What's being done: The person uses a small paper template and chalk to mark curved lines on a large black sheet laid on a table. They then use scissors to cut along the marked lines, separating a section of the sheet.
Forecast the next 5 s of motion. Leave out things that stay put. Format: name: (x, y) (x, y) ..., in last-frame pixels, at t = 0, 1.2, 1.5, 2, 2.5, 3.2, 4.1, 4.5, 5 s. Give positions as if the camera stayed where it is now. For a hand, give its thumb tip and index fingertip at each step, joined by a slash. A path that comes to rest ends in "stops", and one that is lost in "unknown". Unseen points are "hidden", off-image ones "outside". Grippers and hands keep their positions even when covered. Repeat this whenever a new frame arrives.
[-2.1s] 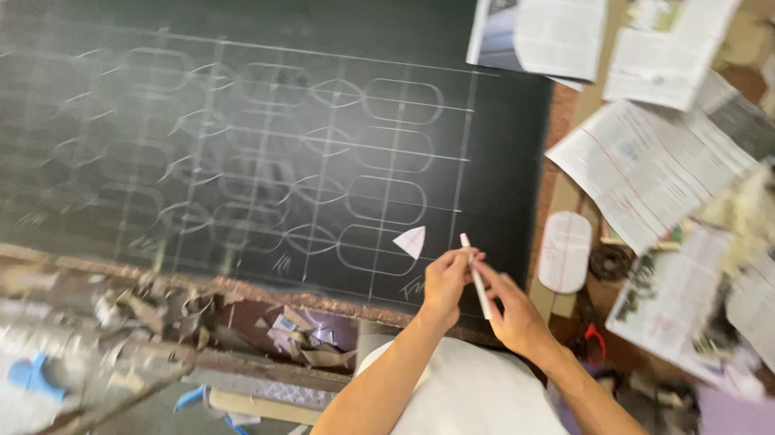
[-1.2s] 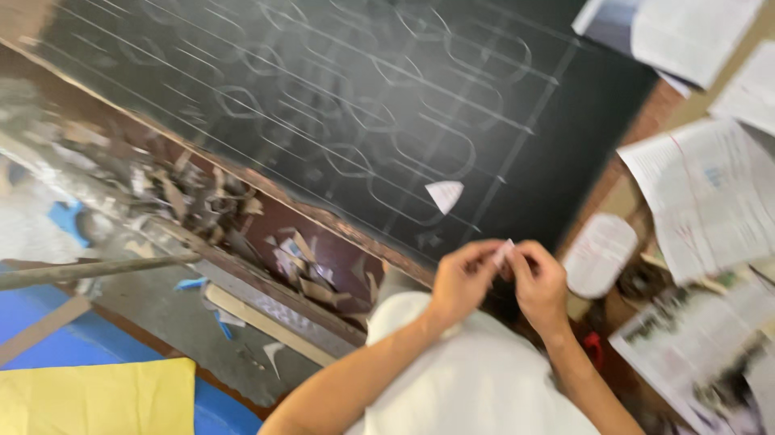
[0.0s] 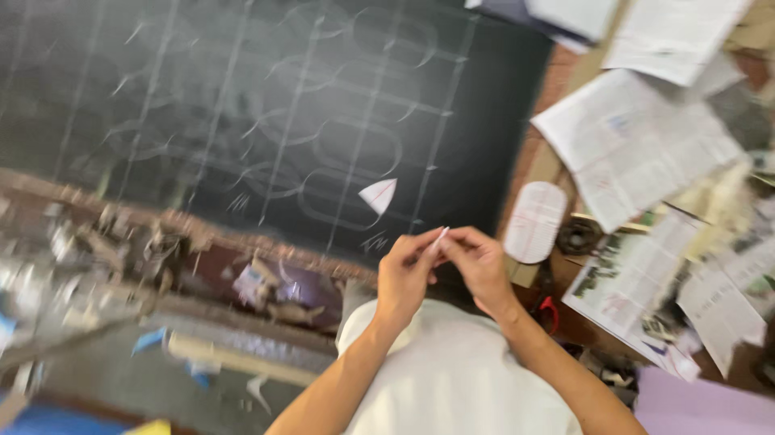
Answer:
white marking pencil: (438, 242) (453, 237) (451, 247) (423, 221) (430, 223) (432, 232) (426, 236) (430, 237) (422, 240)
left hand: (435, 245)/(440, 231) (452, 241)/(457, 226) (452, 239)/(463, 225) (407, 206)/(405, 193) (418, 218)/(418, 213) (420, 232)/(423, 233) (419, 242)/(420, 241) (420, 247)/(421, 246) (395, 240)/(390, 237)
right hand: (446, 241)/(438, 237) (475, 244)/(471, 244) (469, 230)/(467, 229) (423, 247)/(413, 218) (436, 229)/(429, 223) (432, 233)/(432, 227) (430, 241)/(429, 230) (432, 239)/(431, 232) (429, 242)/(419, 243)

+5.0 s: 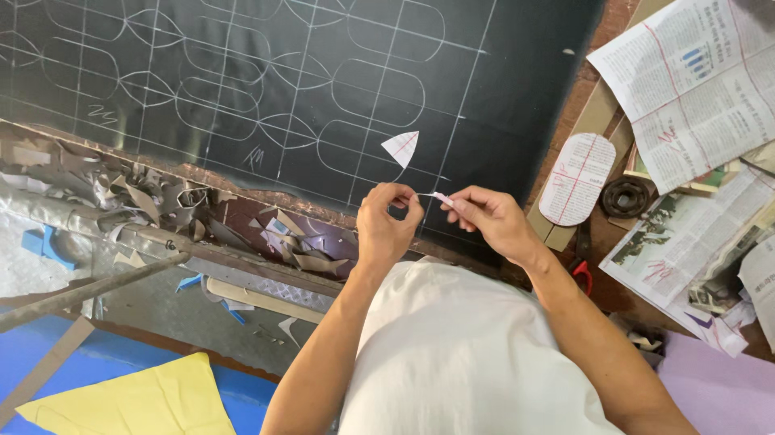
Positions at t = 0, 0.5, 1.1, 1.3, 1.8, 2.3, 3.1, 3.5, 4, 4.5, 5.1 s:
white marking pencil: (446, 201) (468, 229) (456, 229) (458, 225) (467, 222) (490, 221) (479, 220) (484, 219) (481, 226) (484, 228) (488, 225)
red-handled scissors: (581, 263) (581, 263) (581, 263) (581, 263) (598, 261) (529, 244) (592, 226) (594, 250) stops
left hand: (416, 200)/(411, 197) (313, 193)/(312, 196) (456, 228)/(455, 201) (465, 223)/(466, 197) (477, 219)/(483, 204) (489, 224)/(503, 204) (480, 212)/(490, 205) (475, 211)/(478, 202) (466, 216)/(470, 211) (468, 216)/(474, 215) (472, 212)/(478, 212)
right hand: (454, 203)/(442, 203) (475, 230)/(470, 245) (462, 214)/(452, 207) (543, 213)/(545, 205) (587, 265)/(603, 252) (521, 248)/(523, 253) (576, 223)/(585, 210) (484, 233)/(482, 211) (483, 242)/(482, 221) (489, 241)/(488, 219) (490, 239)/(493, 219)

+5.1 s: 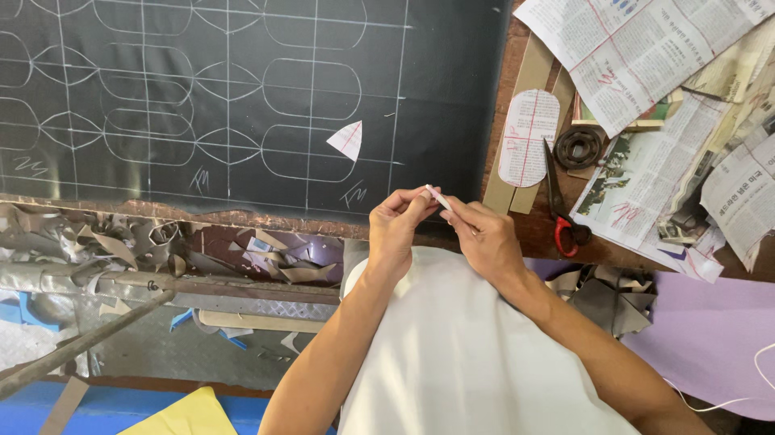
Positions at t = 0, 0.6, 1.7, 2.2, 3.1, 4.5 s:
white marking pencil: (442, 202) (441, 196) (439, 213) (427, 206) (428, 214) (425, 222)
left hand: (424, 192)/(430, 191) (426, 184)/(428, 184) (310, 207)/(313, 202) (345, 213)/(346, 208) (400, 202)/(402, 197) (399, 209)/(404, 204)
right hand: (446, 216)/(445, 195) (444, 210)/(441, 189) (429, 199)/(424, 215) (414, 191)/(403, 195) (422, 203)/(411, 209) (421, 210)/(410, 212)

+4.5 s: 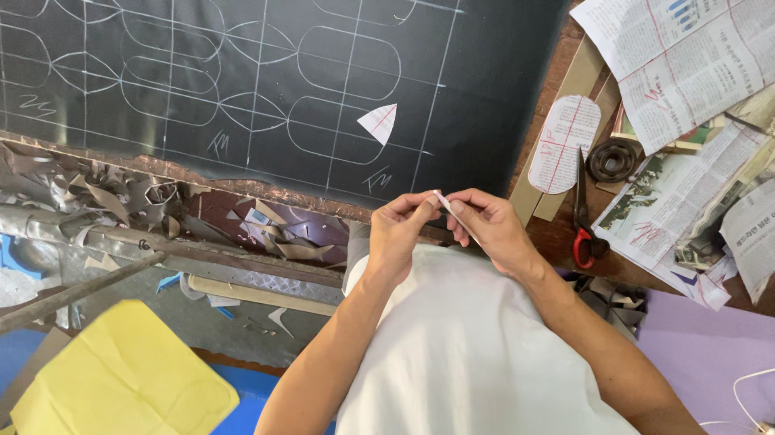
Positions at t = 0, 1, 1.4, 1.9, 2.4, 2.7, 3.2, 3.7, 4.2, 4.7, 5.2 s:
white marking pencil: (457, 217) (470, 215) (495, 193) (485, 175) (433, 146) hidden hidden hidden (440, 146) (432, 150) (433, 148)
small triangular paper template: (379, 123) (379, 123) (379, 123) (397, 143) (413, 150) (406, 149) stops
left hand: (431, 201)/(437, 197) (409, 197)/(410, 193) (325, 216)/(321, 192) (407, 175)/(393, 143) (405, 207)/(412, 164) (394, 202)/(397, 159) (393, 203)/(396, 160) (391, 202)/(397, 159) (394, 200)/(407, 158) stops
right hand: (455, 205)/(442, 205) (460, 193)/(445, 208) (482, 170)/(467, 181) (471, 175)/(465, 178) (423, 171)/(427, 129) (412, 169)/(414, 132) (410, 169)/(411, 132) (412, 170)/(414, 130) (431, 159)/(428, 130) (428, 160)/(421, 134) (428, 159)/(422, 133)

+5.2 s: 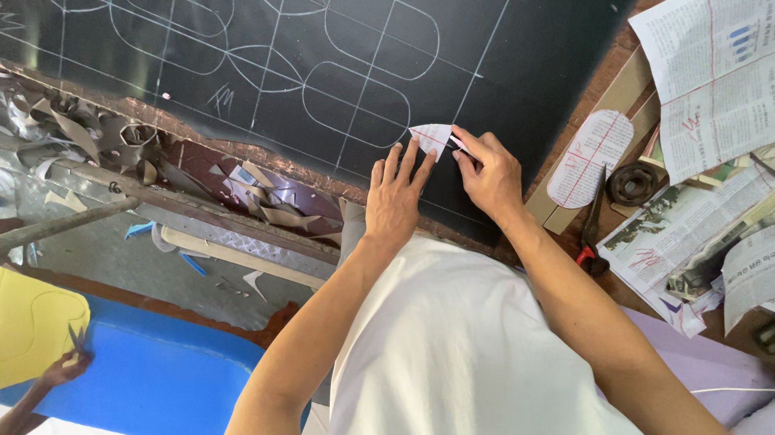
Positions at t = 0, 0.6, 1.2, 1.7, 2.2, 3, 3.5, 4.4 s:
white marking pencil: (463, 145) (462, 144) (490, 121) (453, 106) (447, 100) (490, 109) (446, 102) (470, 200)
left hand: (405, 192)/(432, 149) (409, 190)/(433, 149) (418, 184)/(438, 145) (416, 186)/(434, 144) (416, 189)/(436, 145) (416, 186)/(435, 144) (416, 187)/(434, 143) (432, 127)/(437, 125)
right hand: (455, 155)/(454, 126) (456, 155)/(454, 128) (470, 124)/(464, 119) (434, 116)/(423, 117) (429, 113)/(417, 119) (467, 117)/(456, 116) (423, 116)/(416, 119) (452, 193)/(444, 181)

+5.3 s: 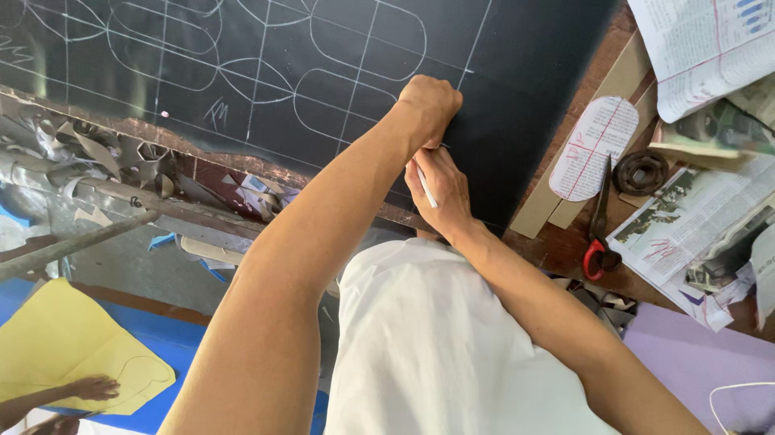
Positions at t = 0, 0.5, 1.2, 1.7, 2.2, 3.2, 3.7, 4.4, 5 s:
white marking pencil: (425, 185) (455, 198) (460, 196) (419, 180) (468, 166) (477, 71) (476, 67) (493, 64) (486, 65)
small triangular paper template: (430, 149) (428, 152) (429, 151) (427, 140) (425, 128) (447, 55) stops
left hand: (422, 136)/(429, 126) (424, 140)/(434, 120) (424, 133)/(431, 124) (423, 135)/(432, 126) (399, 161)/(420, 136) (426, 111)/(440, 68) stops
right hand: (408, 161)/(409, 150) (437, 184)/(429, 166) (443, 185)/(434, 165) (404, 159)/(406, 146) (446, 169)/(454, 140) (448, 86)/(464, 42) (448, 83)/(461, 37) (460, 81)/(477, 39) (453, 86)/(470, 43)

